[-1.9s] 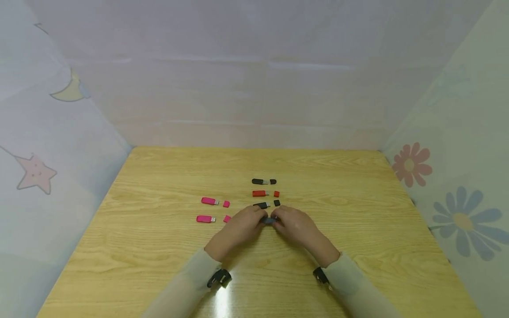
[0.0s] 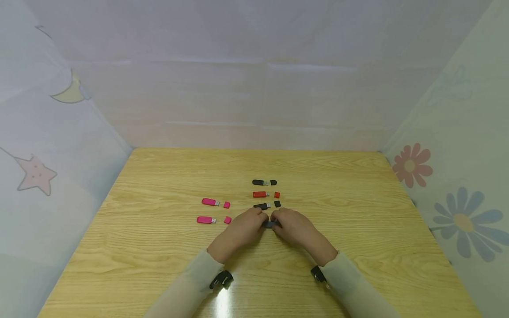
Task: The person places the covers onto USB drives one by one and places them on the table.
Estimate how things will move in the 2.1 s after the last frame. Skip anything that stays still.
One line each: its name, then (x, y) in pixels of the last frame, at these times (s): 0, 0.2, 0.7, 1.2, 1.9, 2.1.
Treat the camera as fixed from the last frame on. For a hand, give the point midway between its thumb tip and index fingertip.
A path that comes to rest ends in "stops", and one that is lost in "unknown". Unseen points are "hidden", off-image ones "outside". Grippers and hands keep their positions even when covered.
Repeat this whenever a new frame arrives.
left hand: (271, 225) (271, 224) (267, 215) (267, 209) stops
right hand: (278, 227) (278, 226) (284, 212) (282, 207) stops

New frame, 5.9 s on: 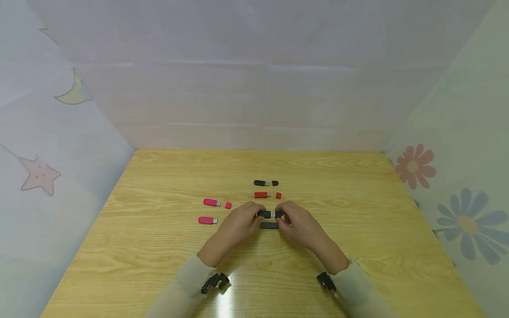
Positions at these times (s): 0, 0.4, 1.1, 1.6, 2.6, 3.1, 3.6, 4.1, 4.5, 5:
right hand: (282, 218) (281, 218) (279, 219) (278, 219) (279, 218) (278, 218) (280, 215) (280, 212) stops

